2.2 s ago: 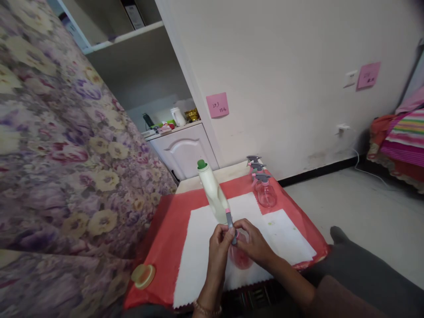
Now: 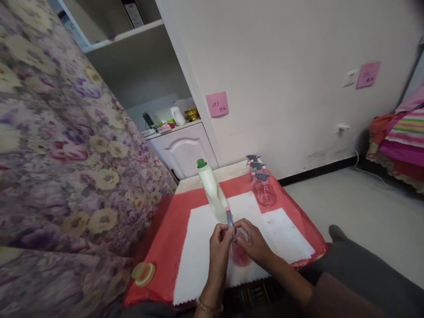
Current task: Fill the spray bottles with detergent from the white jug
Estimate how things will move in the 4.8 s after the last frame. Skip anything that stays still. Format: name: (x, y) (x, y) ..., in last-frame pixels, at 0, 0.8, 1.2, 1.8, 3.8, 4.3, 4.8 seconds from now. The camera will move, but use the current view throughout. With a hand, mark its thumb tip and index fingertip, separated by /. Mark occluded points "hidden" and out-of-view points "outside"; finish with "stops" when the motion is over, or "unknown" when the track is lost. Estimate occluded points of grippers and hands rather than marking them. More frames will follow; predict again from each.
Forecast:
clear pink spray bottle with grey trigger head: (240, 249) (238, 244) (240, 239) (245, 235) (270, 203) (270, 205) (271, 208)
left hand: (233, 228)/(233, 232) (223, 230)/(234, 228) (223, 237)/(232, 236) (234, 245)/(236, 241) unknown
right hand: (235, 236)/(232, 232) (243, 256)/(236, 228) (252, 241)/(237, 222) (254, 243)/(245, 220) (270, 214)/(275, 197) (270, 216)/(274, 197) (276, 213)/(282, 198)

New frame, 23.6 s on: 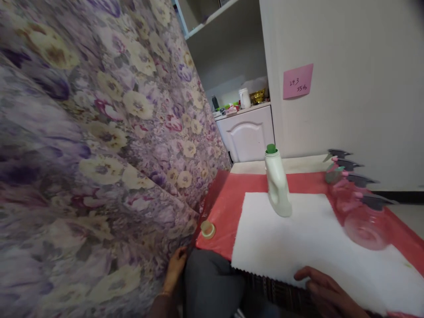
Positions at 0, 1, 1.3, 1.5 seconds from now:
right hand: (307, 280)/(296, 282) (304, 290)/(292, 287) stops

